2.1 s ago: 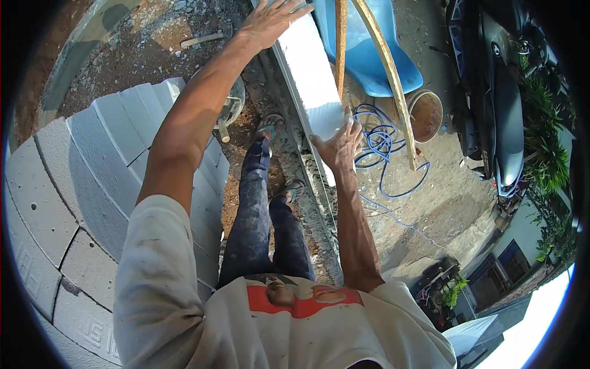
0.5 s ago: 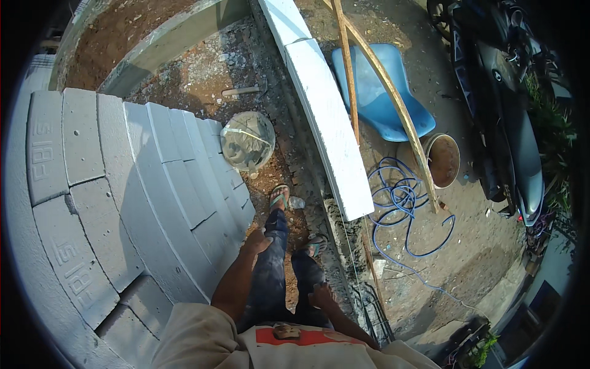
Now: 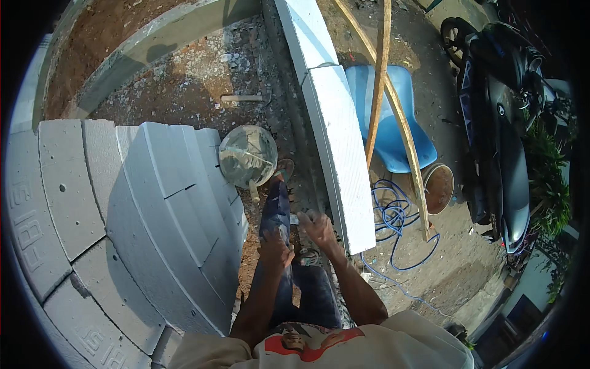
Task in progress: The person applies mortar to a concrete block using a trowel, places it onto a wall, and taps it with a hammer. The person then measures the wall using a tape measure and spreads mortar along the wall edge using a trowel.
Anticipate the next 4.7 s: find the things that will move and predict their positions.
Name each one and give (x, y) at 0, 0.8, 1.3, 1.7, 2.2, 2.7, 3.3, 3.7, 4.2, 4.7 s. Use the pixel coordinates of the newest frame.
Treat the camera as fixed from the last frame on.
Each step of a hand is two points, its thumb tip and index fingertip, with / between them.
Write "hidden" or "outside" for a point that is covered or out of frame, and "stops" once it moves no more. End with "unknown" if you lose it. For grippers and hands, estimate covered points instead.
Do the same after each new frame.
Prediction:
claw hammer with wooden handle: (247, 98) (248, 98) (240, 92) (258, 202) (319, 309) (331, 302) (343, 271) (342, 273) (342, 268) (338, 266)
left hand: (292, 249)/(275, 228) (279, 225)/(263, 214) (279, 228)/(264, 216) (276, 222)/(272, 212) (311, 262)/(314, 258) (351, 234)/(366, 216) (349, 228)/(366, 206) stops
right hand: (301, 217)/(306, 221) (263, 103)/(266, 102) (252, 111)/(255, 106) (254, 188)/(259, 175) (332, 306)/(328, 290) (321, 295)/(323, 289) (333, 261)/(334, 261) (331, 262)/(333, 260) stops

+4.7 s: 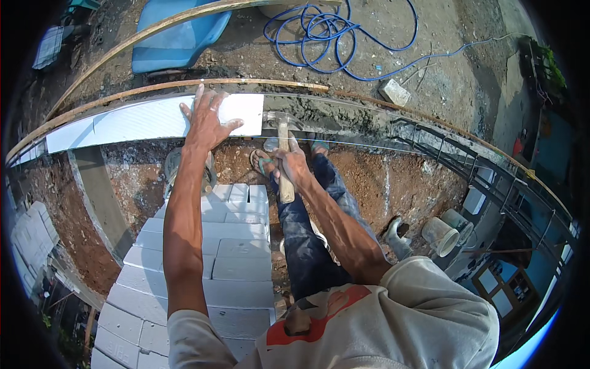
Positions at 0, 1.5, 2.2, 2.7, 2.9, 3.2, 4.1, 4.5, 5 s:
claw hammer with wooden handle: (284, 148) (98, 121) (104, 123) (138, 73) (180, 49) (168, 66) (167, 71) (169, 69) (265, 64)
left hand: (239, 125)/(224, 96) (174, 117)/(135, 117) (176, 118)/(136, 119) (174, 126)/(132, 122) (175, 142)/(135, 121) (150, 130)/(148, 100) (153, 122)/(152, 94) (155, 116)/(152, 93) (195, 119)/(179, 91)
right hand: (278, 150)/(283, 144) (121, 126)/(100, 115) (129, 116)/(110, 112) (158, 83)/(156, 53) (192, 67)/(192, 42) (182, 69)/(178, 57) (181, 75)/(173, 65) (179, 76)/(175, 63) (271, 90)/(284, 83)

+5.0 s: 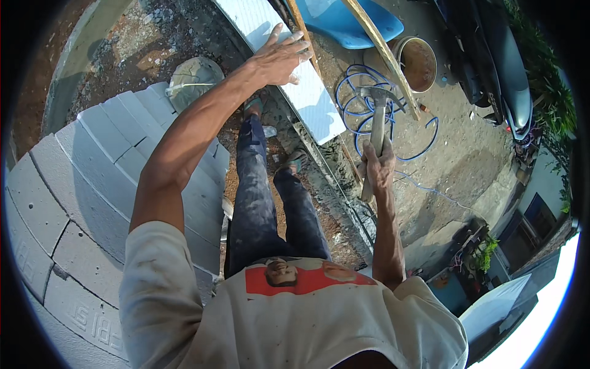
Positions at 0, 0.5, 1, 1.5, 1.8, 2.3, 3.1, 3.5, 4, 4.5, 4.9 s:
claw hammer with wooden handle: (378, 125) (363, 137) (348, 121) (345, 119) (347, 121) (357, 115) outside (275, 0) (340, 95) (340, 125) (302, 187)
left hand: (293, 82)/(309, 52) (303, 94)/(315, 66) (303, 94)/(314, 67) (303, 97)/(315, 68) (305, 98)/(317, 68) (305, 99)/(318, 66) (284, 63)/(287, 27) (283, 64)/(287, 29) (270, 58)/(272, 34) (274, 52)/(278, 33) (270, 107)/(245, 78)
right hand: (366, 142)/(370, 143) (360, 143)/(371, 131) (346, 124)/(347, 122) (345, 121)/(345, 124) (345, 124)/(347, 121) (351, 127)/(361, 116) (289, 27)/(289, 11) (288, 26)/(291, 13) (340, 122)/(347, 99) (345, 154)/(346, 146) (307, 219)/(313, 208)

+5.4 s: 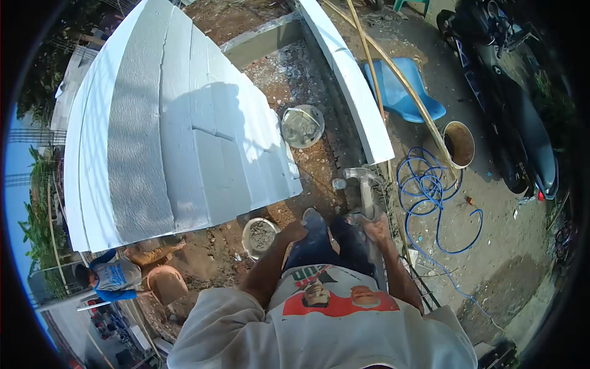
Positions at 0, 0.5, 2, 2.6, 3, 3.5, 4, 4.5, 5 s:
claw hammer with wooden handle: (367, 199) (91, 200) (112, 201) stops
left hand: (307, 232)/(305, 226) (288, 261)/(286, 261) (273, 203)/(266, 197) (275, 156)/(271, 158) (277, 136)/(274, 141) (276, 105)/(274, 114) (255, 56)/(254, 62) (231, 55)/(230, 60) (240, 14)/(240, 20)
right hand: (357, 216)/(362, 215) (89, 227)/(101, 156) (356, 161)/(354, 156) (313, 110)/(317, 112) (345, 88)/(341, 86) (326, 51)/(333, 51) (312, 31)/(319, 31) outside outside

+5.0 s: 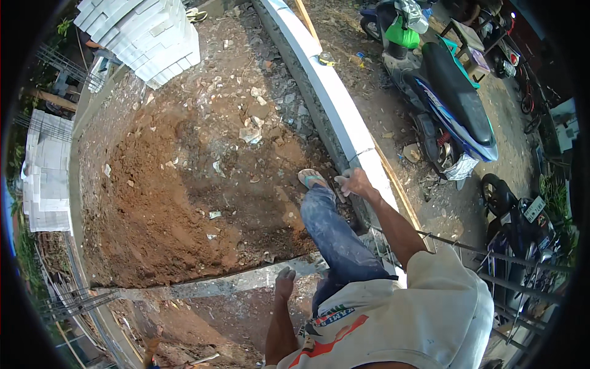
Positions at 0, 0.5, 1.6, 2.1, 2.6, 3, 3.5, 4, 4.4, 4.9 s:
yellow and black tape measure: (325, 60) (333, 56) (308, 361) outside outside outside (407, 357) (410, 367) stops
right hand: (340, 179)/(347, 185) (330, 67)/(331, 50) (318, 358)/(296, 352) outside outside outside/(377, 366) outside outside outside outside

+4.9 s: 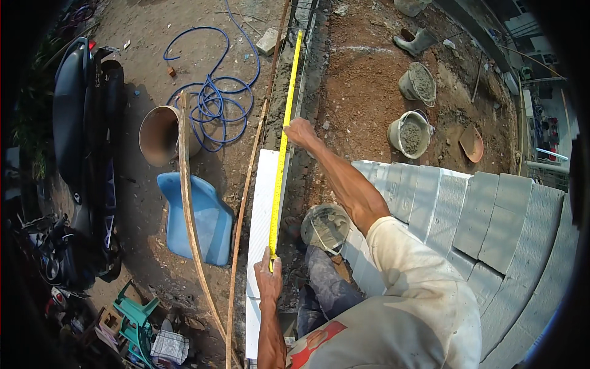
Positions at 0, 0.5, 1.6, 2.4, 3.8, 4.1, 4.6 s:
yellow and black tape measure: (272, 264) (272, 259) (271, 257) (271, 255) (283, 278) (287, 284) (267, 279)
left hand: (278, 261)/(265, 249) (278, 254)/(266, 245) (276, 253)/(266, 244) (276, 252)/(266, 243) (291, 279)/(276, 263) (299, 289)/(274, 271) (282, 280)/(249, 270)
right hand: (288, 129)/(292, 133) (288, 125)/(294, 133) (333, 242)/(334, 243) (325, 237)/(330, 236) (290, 229)/(289, 228) (287, 258)/(288, 263) (279, 266)/(280, 263)

